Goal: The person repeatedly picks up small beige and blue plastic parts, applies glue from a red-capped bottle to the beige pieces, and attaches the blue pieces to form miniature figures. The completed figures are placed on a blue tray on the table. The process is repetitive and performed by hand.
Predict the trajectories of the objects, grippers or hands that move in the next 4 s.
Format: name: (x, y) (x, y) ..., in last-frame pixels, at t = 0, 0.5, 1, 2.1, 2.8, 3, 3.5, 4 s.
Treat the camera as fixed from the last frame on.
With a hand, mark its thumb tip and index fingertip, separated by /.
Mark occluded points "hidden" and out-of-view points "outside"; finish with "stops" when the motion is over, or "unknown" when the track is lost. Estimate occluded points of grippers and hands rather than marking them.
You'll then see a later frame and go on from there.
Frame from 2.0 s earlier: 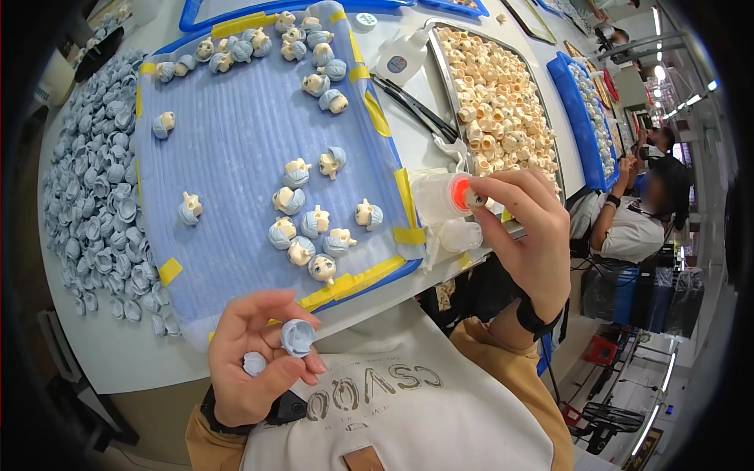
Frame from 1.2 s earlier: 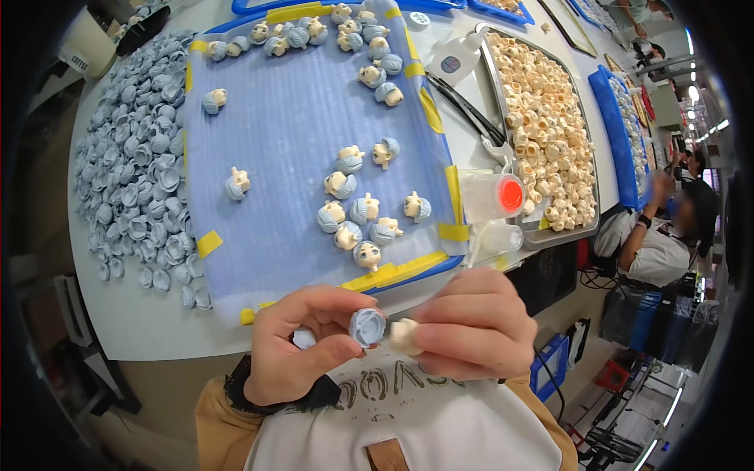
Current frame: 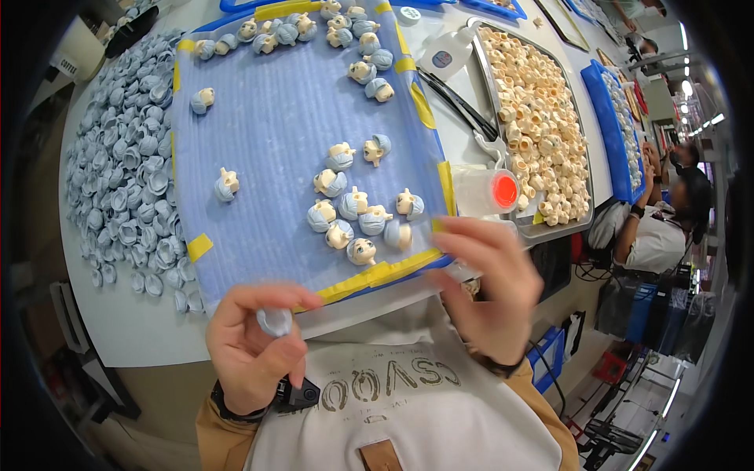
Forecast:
blue doll hair piece: (275, 320) (284, 317) (292, 310) hidden hidden hidden (261, 331) (308, 366)
blue-haired doll head figure: (362, 251) (362, 251) hidden (354, 377) (364, 373) (365, 372) (298, 248) (298, 248)
left hand: (288, 335)/(286, 290) (318, 323)/(315, 289) (335, 312)/(298, 243) (346, 370)/(334, 339) (345, 366)/(331, 336) (343, 362)/(332, 336) (310, 333)/(274, 269) (329, 402)/(350, 341)
right hand: (448, 264)/(450, 232) (371, 277)/(360, 229) (365, 266)/(364, 254) (363, 384)/(338, 369) (365, 377)/(338, 365) (367, 380)/(336, 363) outside (546, 215)/(553, 201)

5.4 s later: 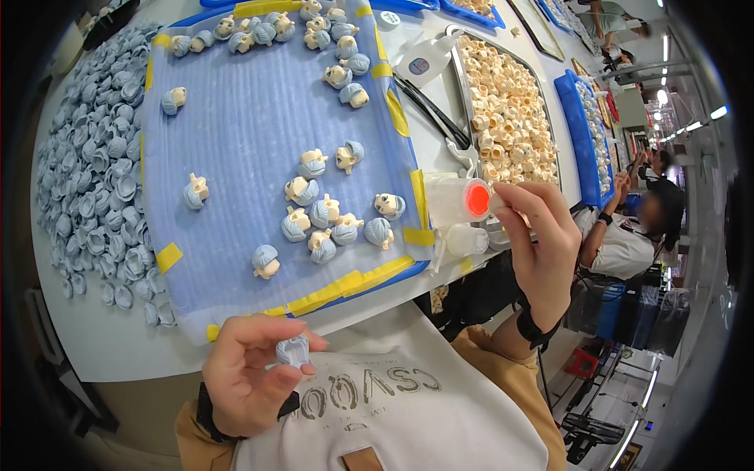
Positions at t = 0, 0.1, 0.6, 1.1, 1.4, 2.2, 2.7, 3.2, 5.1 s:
blue doll hair piece: (292, 351) (287, 346) (282, 333) (292, 337) (324, 340) (342, 357) (339, 369) (204, 271) (204, 271)
beige doll head piece: (497, 203) (491, 202) (485, 202) (493, 206) (402, 354) (326, 343) (330, 361) (206, 284) (206, 284)
left hand: (298, 379)/(284, 311) (293, 374)/(284, 314) (283, 358)/(280, 308) (290, 365)/(280, 313) (324, 376)/(300, 323) (311, 367)/(287, 275) (306, 368)/(301, 282) (255, 315)/(246, 266) (154, 305)/(134, 298)
right hand: (500, 211)/(507, 191) (493, 209)/(499, 189) (486, 209)/(492, 185) (494, 219)/(506, 196) (396, 355)/(410, 328) (315, 364)/(313, 313) (324, 358)/(316, 329) (345, 355)/(344, 302) (542, 238)/(542, 226)

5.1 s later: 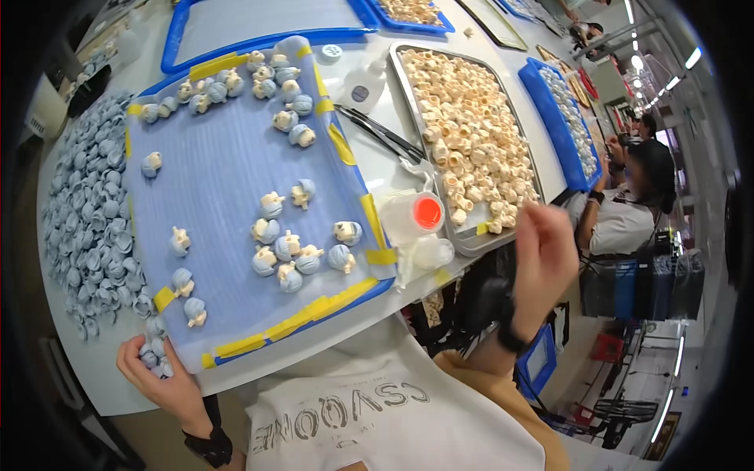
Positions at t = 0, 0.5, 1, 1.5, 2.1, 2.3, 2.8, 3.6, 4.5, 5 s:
beige doll head piece: hidden (494, 222) (510, 227) (488, 265) (474, 261) (462, 224) (439, 217) (298, 372) (285, 295) (234, 283)
blue doll hair piece: hidden hidden hidden hidden (221, 368) (221, 376) (210, 370) (296, 369) (253, 320) (232, 292)
bunch of blue hair pieces: (154, 354) (154, 362) (137, 361) (167, 423) (203, 387) (210, 395) (207, 390) (262, 381) (171, 361) (225, 368)
blue doll hair piece: hidden hidden hidden hidden hidden hidden hidden hidden (166, 333) (225, 346)
left hand: (159, 343)/(141, 337) (156, 346)/(140, 347) (136, 352)/(124, 337) (120, 384)/(146, 396) (197, 370)/(216, 344) (189, 368)/(223, 349) (166, 352)/(210, 353) (284, 390)/(276, 347) (130, 323)/(162, 299) (198, 345)/(227, 332)
right hand: (504, 240)/(504, 227) (499, 224)/(504, 212) (503, 233)/(527, 221) (501, 265)/(508, 254) (483, 278)/(494, 246) (472, 240)/(477, 207) (453, 228)/(448, 205) (324, 380)/(306, 359) (301, 317)/(284, 276) (460, 231)/(464, 213)

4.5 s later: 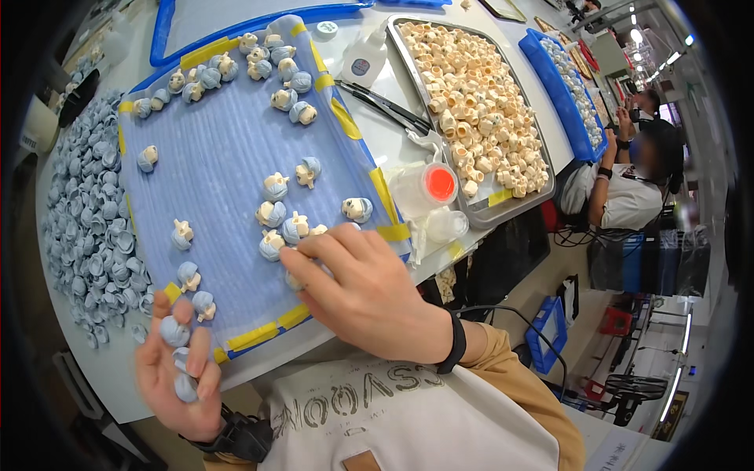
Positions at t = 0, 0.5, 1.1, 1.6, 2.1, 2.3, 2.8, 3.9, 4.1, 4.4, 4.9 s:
beige doll head piece: (293, 279) (237, 270) stops
blue doll hair piece: (258, 308) (236, 281) stops
bunch of blue hair pieces: (181, 359) (235, 362) (244, 359) (266, 374) (254, 349) (257, 359) (248, 361) (279, 376) (274, 363) (250, 372) (229, 382)
beige doll head piece: hidden hidden (483, 185) (524, 195) (464, 187) (461, 184) (464, 186) (336, 367) (323, 342) (321, 335) (317, 325)
blue doll hair piece: (174, 331) (234, 339) (261, 360) (284, 346) (279, 340) (284, 341) (269, 340) (312, 368) (307, 346) hidden hidden
left hand: (137, 324)/(167, 296) (205, 340)/(235, 324) (244, 360)/(273, 340) (258, 342)/(289, 325) (268, 350)/(281, 320) (289, 362)/(286, 321) (276, 363)/(265, 311) (319, 385)/(297, 354) (304, 363)/(306, 347) (214, 346)/(253, 341) (199, 372)/(243, 363)
right hand: (312, 301)/(291, 259) (471, 201)/(474, 182) (481, 192)/(486, 178) (528, 202)/(521, 179) (467, 198)/(462, 170) (467, 194)/(453, 165) (466, 197)/(464, 173) (320, 374)/(302, 339) (318, 356)/(316, 326) (293, 305)/(310, 295) (331, 269)/(320, 250)

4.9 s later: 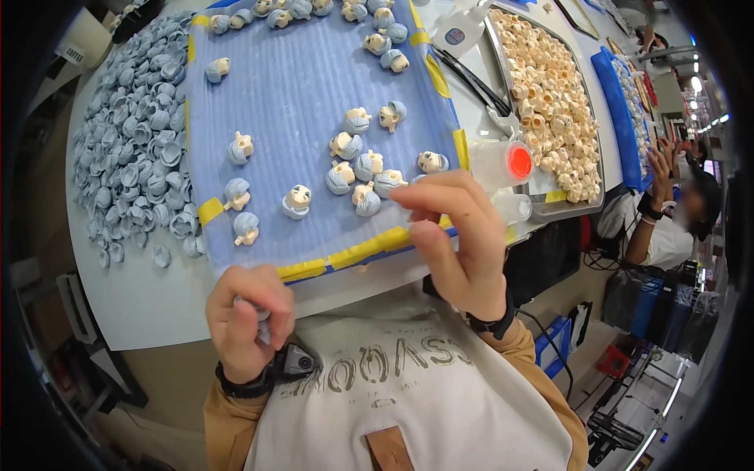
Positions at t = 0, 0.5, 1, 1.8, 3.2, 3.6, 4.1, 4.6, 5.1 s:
bunch of blue hair pieces: (262, 323) (273, 337) (295, 355) hidden hidden hidden (249, 379) (315, 342) (321, 339)
beige doll head piece: (365, 279) (362, 268) (362, 268) (368, 276) (360, 279) (367, 288) (387, 303) (368, 314) (376, 310)
blue doll hair piece: hidden hidden hidden hidden hidden hidden (270, 390) (342, 334) (355, 337)
left hand: (231, 304)/(280, 304) (257, 330)/(294, 325) (315, 355)/(330, 344) (282, 199)/(276, 186) (295, 195)/(288, 179) (290, 216)/(283, 199) (286, 405)/(268, 367) (360, 347)/(349, 298) (377, 355)/(351, 287)
right hand: (406, 218)/(402, 196) (385, 300)/(392, 273) (370, 282)/(381, 260) (376, 284)/(387, 269) (365, 287)/(373, 271) (376, 295)/(384, 275) (392, 312)/(400, 284) (375, 322)/(382, 297) (376, 329)/(383, 288)

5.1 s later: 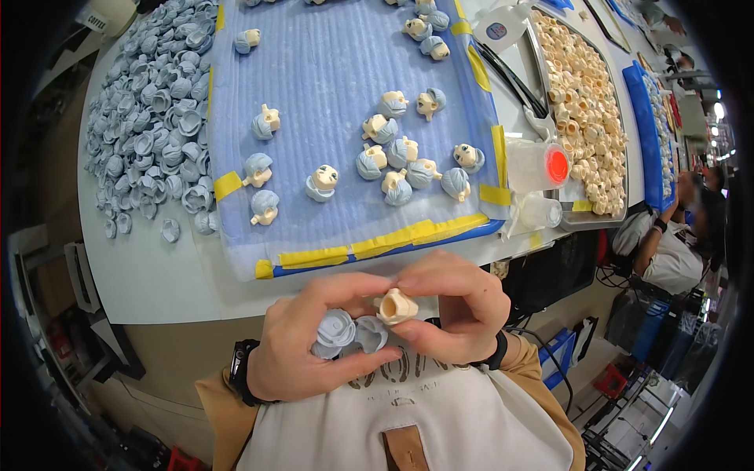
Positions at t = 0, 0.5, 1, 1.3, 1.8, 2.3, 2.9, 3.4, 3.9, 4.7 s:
bunch of blue hair pieces: (333, 333) (329, 328) (322, 317) (293, 312) (287, 319) (290, 317) (294, 317) (308, 318) (340, 323) (334, 340)
beige doll head piece: (397, 307) (392, 325) (388, 305) (612, 209) (587, 185) (565, 189) (565, 189) (565, 189) (461, 328) (407, 317)
blue doll hair piece: (370, 334) (366, 323) (363, 304) (327, 301) (322, 306) (323, 306) (329, 305) (345, 306) (393, 306) (393, 320)
left hand: (391, 355)/(372, 280) (388, 335)/(364, 286) (374, 330)/(357, 275) (331, 318)/(315, 266) (323, 328)/(310, 267) (327, 328)/(309, 273) (331, 331)/(318, 269) (343, 333)/(335, 263) (388, 332)/(398, 268) (390, 343)/(396, 285)
right hand: (394, 328)/(408, 285) (396, 338)/(400, 304) (389, 327)/(403, 282) (590, 221)/(613, 194) (584, 196)/(598, 171) (564, 200)/(580, 185) (562, 195)/(574, 188) (578, 186)/(563, 193) (455, 355)/(472, 298) (409, 338)/(412, 292)

